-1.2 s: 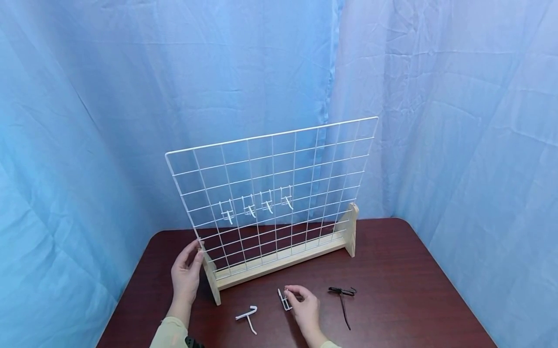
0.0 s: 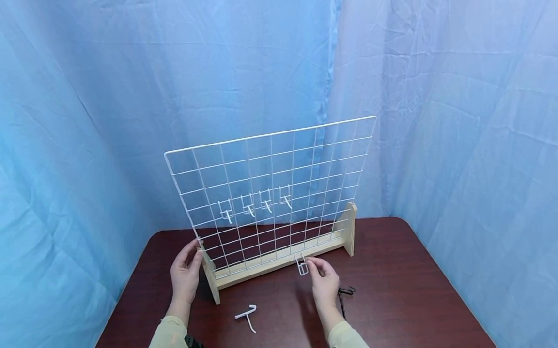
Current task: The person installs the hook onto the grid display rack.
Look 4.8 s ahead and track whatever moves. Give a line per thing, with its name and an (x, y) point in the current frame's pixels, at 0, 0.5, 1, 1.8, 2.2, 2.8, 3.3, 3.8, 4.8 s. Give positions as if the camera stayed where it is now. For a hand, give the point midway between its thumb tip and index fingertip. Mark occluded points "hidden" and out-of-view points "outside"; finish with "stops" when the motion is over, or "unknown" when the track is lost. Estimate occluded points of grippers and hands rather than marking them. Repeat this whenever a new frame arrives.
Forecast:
white wire hook: (303, 265) (310, 242) (312, 225) (310, 200) (307, 192) (305, 189) (302, 193) stops
right hand: (312, 258) (323, 240) (326, 223) (324, 200) (322, 192) (318, 189) (313, 198) (311, 214) (288, 264)

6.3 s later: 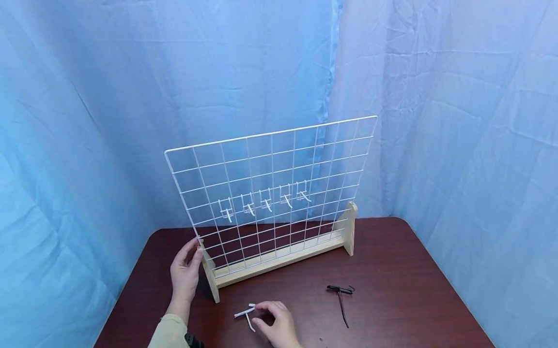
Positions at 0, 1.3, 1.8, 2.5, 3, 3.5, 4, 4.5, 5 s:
white wire hook: (247, 313) (247, 311) (247, 311) (247, 312) (245, 314) (252, 312) (260, 310) stops
right hand: (260, 311) (257, 313) (259, 316) (260, 317) (262, 315) (265, 311) (265, 300) stops

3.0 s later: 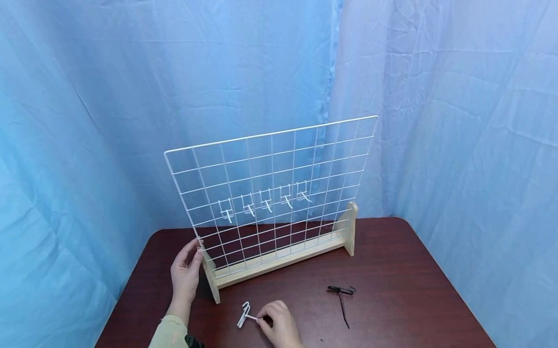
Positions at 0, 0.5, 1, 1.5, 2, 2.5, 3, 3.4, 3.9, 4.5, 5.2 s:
white wire hook: (245, 315) (252, 313) (260, 311) (260, 313) (260, 312) (265, 302) (276, 291) (290, 280) (306, 268) (321, 245) (329, 224)
right hand: (262, 315) (265, 312) (265, 301) (263, 302) (262, 301) (269, 294) (283, 284) (299, 274) (315, 264) (332, 242) (341, 222)

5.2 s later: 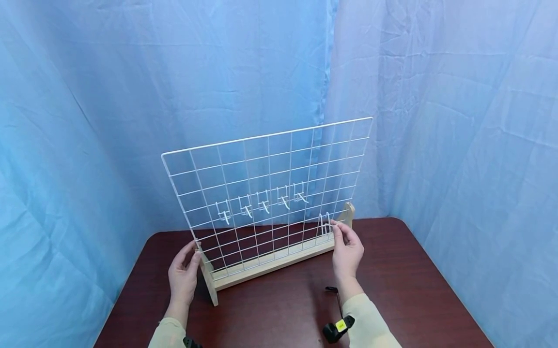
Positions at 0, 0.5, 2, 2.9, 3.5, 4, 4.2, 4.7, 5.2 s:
white wire hook: (326, 224) (325, 210) (321, 185) (320, 190) stops
right hand: (338, 222) (336, 209) (331, 183) (330, 201) (332, 226) (334, 246) (336, 254) (343, 270) (346, 286)

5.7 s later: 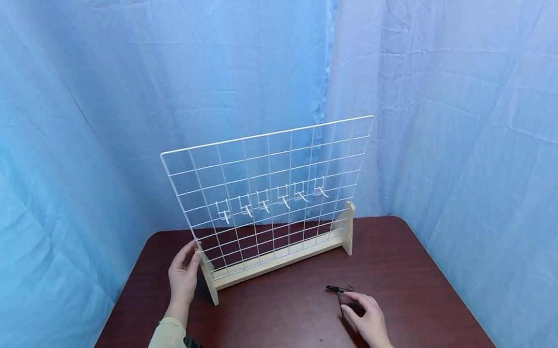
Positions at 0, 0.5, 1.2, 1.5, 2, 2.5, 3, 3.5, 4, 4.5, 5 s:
black wire hook: (338, 293) (338, 293) (338, 293) (336, 292) (334, 291) (331, 294) (329, 294) (333, 295) (342, 298) (341, 297) (332, 283)
right hand: (348, 298) (346, 304) (343, 308) (345, 307) (346, 307) (350, 305) (351, 302) (352, 291) (352, 284) (352, 281) (350, 275)

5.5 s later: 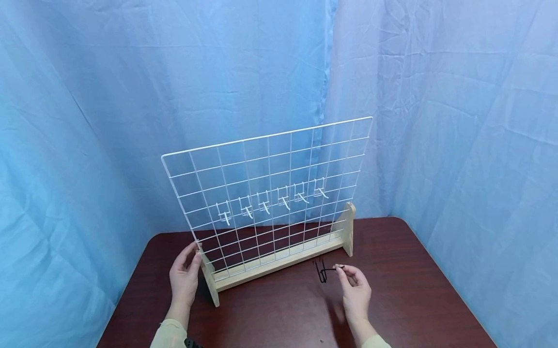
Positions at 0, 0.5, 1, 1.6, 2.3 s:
black wire hook: (323, 270) (324, 245) (325, 226) (321, 214) (318, 216)
right hand: (344, 267) (343, 246) (345, 230) (339, 219) (334, 221)

